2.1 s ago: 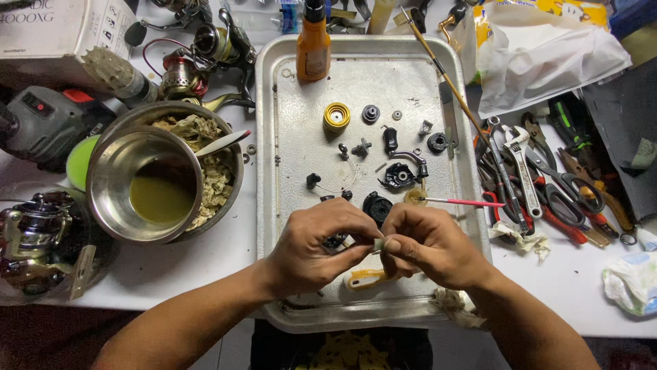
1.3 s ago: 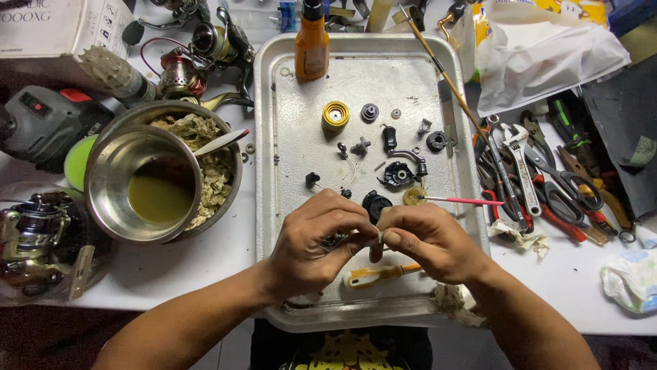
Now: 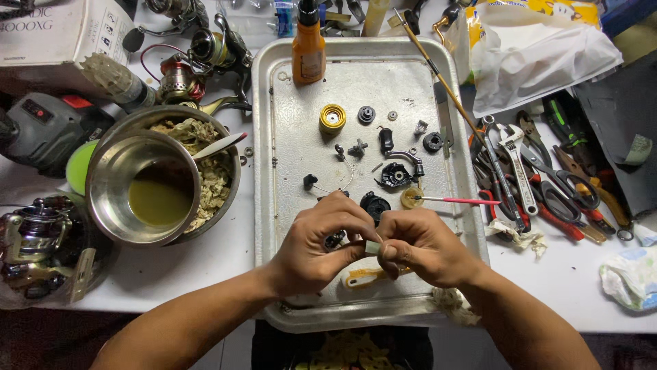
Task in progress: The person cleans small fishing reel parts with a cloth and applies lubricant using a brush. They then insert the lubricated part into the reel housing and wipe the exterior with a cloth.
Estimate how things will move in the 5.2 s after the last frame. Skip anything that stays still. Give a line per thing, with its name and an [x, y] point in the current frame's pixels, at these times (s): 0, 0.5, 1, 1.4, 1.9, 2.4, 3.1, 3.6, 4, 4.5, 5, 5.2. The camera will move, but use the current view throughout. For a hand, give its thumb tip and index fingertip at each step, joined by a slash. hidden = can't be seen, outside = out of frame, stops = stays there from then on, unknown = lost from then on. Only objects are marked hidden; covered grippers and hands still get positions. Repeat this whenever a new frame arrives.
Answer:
small gray-green sandpaper scrap: [374, 248] [374, 243] [388, 238] [380, 247] [380, 247] [377, 244] [377, 243] [380, 234] [384, 239] [398, 233] [379, 248] [374, 247]
left hand: [379, 244]/[377, 240] [375, 243]/[372, 234] [366, 245]/[359, 234] [378, 250]/[374, 241] [376, 244]/[374, 240] [372, 238]/[373, 243] [372, 237]/[371, 242] [371, 240]/[367, 232] [376, 241]/[371, 234] [373, 236]/[371, 231] [375, 240]/[372, 237] [375, 241]/[375, 243]
right hand: [377, 249]/[380, 258] [370, 242]/[365, 258] [393, 235]/[389, 252] [383, 245]/[384, 256] [381, 241]/[379, 253] [376, 242]/[379, 256] [377, 244]/[378, 256] [393, 227]/[385, 241] [382, 242]/[380, 235] [408, 225]/[384, 233] [386, 237]/[389, 259] [377, 243]/[384, 258]

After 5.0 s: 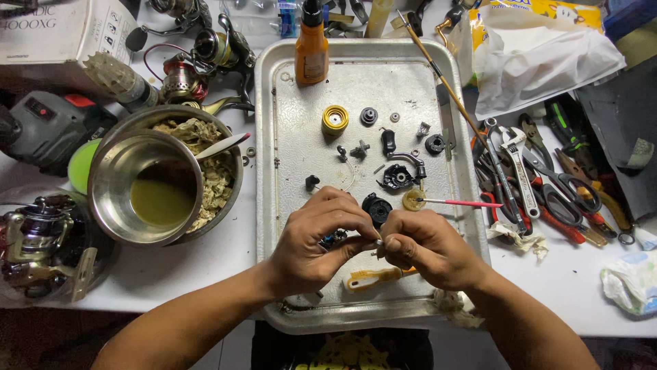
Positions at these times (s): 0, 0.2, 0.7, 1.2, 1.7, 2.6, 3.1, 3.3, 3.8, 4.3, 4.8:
small shiny metal reel part: [378, 243] [378, 242] [378, 242] [378, 243] [375, 237] [371, 229] [378, 238] stops
small gray-green sandpaper scrap: [381, 249] [376, 248] [381, 243] [381, 245] [377, 246] [383, 236] [382, 240] [379, 246] [381, 243] [380, 240] [383, 228]
left hand: [378, 241]/[375, 238] [378, 242]/[378, 244] [376, 238]/[376, 241] [376, 241]/[373, 241] [379, 241]/[375, 238] [369, 230]/[367, 222] [377, 238]/[377, 231] [377, 243]/[377, 241] [376, 241]/[373, 238] [374, 238]/[372, 233] [375, 237]/[371, 230]
right hand: [388, 238]/[391, 260] [379, 244]/[386, 260] [379, 241]/[379, 262] [376, 241]/[373, 260] [375, 237]/[379, 258] [391, 233]/[383, 251] [386, 229]/[384, 251] [381, 237]/[381, 255] [379, 238]/[377, 259] [376, 236]/[374, 258] [391, 227]/[385, 242]

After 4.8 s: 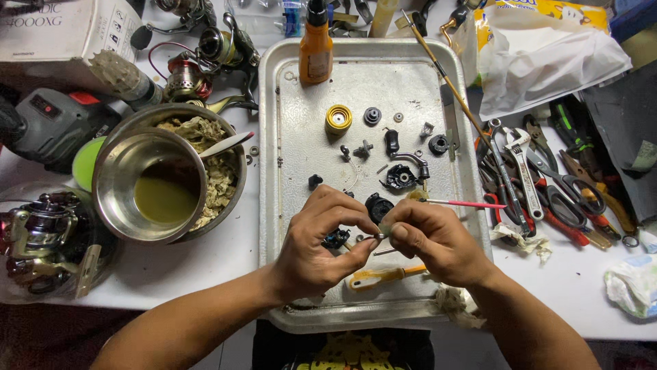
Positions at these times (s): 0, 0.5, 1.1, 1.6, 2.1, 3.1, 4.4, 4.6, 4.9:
small gray-green sandpaper scrap: [386, 228] [384, 229] [382, 243] [389, 246] [390, 248] [391, 245] [389, 249] stops
left hand: [378, 237]/[374, 230] [376, 238]/[376, 231] [381, 243]/[382, 241] [379, 243]/[381, 243] [381, 245]/[380, 243] stops
right hand: [394, 227]/[387, 242] [390, 233]/[382, 239] [384, 240]/[386, 251] [384, 244]/[382, 256] [391, 247]/[387, 256] [399, 243]/[393, 253] [391, 250]/[386, 262] [390, 250]/[383, 260] [389, 250]/[380, 260]

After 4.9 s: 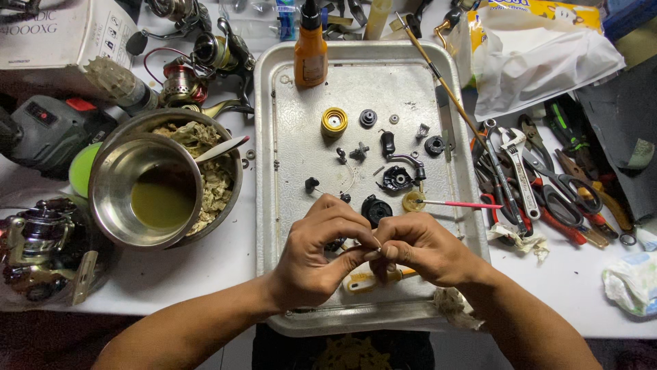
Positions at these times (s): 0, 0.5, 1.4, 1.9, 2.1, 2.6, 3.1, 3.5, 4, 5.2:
small shiny metal reel part: [379, 249] [374, 239] [367, 225] hidden hidden hidden [377, 240] hidden hidden [370, 238]
small gray-green sandpaper scrap: [383, 251] [379, 249] [385, 228] [373, 243] [374, 245] [377, 245] [387, 239] [369, 249] [369, 254] [392, 232]
left hand: [377, 250]/[371, 245] [378, 248]/[374, 243] [365, 225]/[366, 217] [374, 241]/[374, 237] [372, 242]/[372, 237] [372, 242]/[371, 237] [374, 244]/[374, 237] [375, 245]/[376, 241] [375, 248]/[377, 244] [376, 246]/[369, 237]
right hand: [384, 252]/[376, 262] [382, 249]/[391, 262] [394, 231]/[387, 254] [384, 243]/[384, 262] [386, 245]/[378, 258] [382, 245]/[372, 260] [400, 235]/[398, 262] [380, 245]/[393, 258] [378, 248]/[402, 260] [401, 225]/[398, 248]

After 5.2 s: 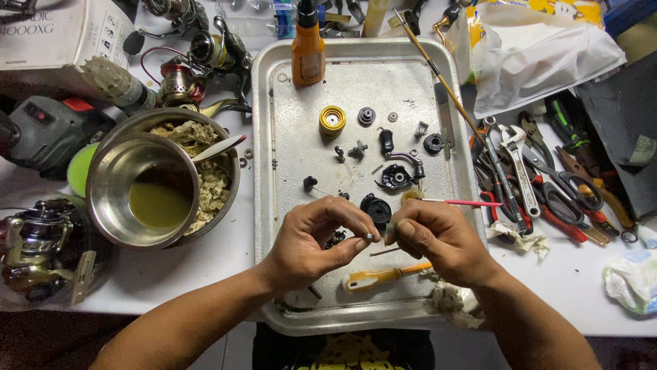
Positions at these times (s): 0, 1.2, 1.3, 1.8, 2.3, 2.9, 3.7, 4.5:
small shiny metal reel part: [369, 236] hidden hidden [371, 238] [375, 243] hidden hidden [379, 251]
small gray-green sandpaper scrap: [390, 230] [369, 253] [371, 251] [381, 245] [377, 247] [378, 249] [370, 255] [385, 255]
left hand: [374, 245]/[367, 236] [375, 253]/[372, 251] [374, 252]/[371, 250] [365, 241]/[361, 230] [376, 250]/[372, 238] [370, 247]/[374, 248] [372, 250]/[374, 251] [371, 252]/[370, 247]
right hand: [400, 223]/[397, 246] [375, 248]/[386, 264] [377, 245]/[386, 265] [394, 241]/[385, 256] [378, 240]/[372, 260] [376, 242]/[377, 263] [375, 250]/[378, 267] [374, 270]/[390, 258]

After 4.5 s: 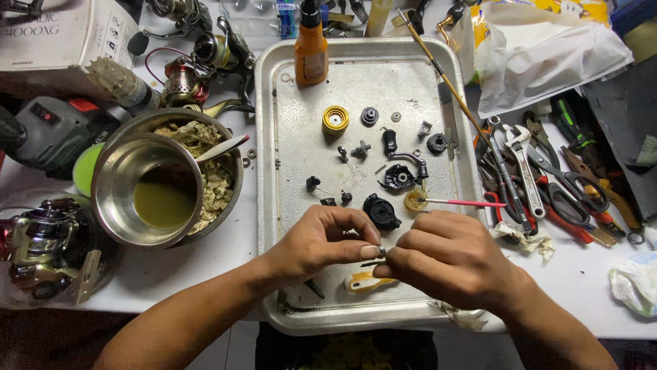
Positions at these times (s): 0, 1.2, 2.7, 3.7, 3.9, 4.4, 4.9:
small shiny metal reel part: [382, 252] [383, 240] [381, 232] hidden hidden hidden hidden
small gray-green sandpaper scrap: [388, 256] [389, 236] [386, 230] [383, 231] [380, 232] [382, 235] [378, 237]
left hand: [374, 252]/[373, 247] [378, 247]/[381, 234] [376, 232]/[376, 220] [382, 246]/[381, 225] [382, 244]/[382, 227] [381, 244]/[382, 227] [381, 247]/[379, 200]
right hand: [376, 271]/[392, 259] [399, 234]/[396, 253] [392, 225]/[393, 242] [389, 232]/[394, 243] [384, 234]/[391, 244] [386, 235]/[389, 249] [383, 234]/[386, 250]

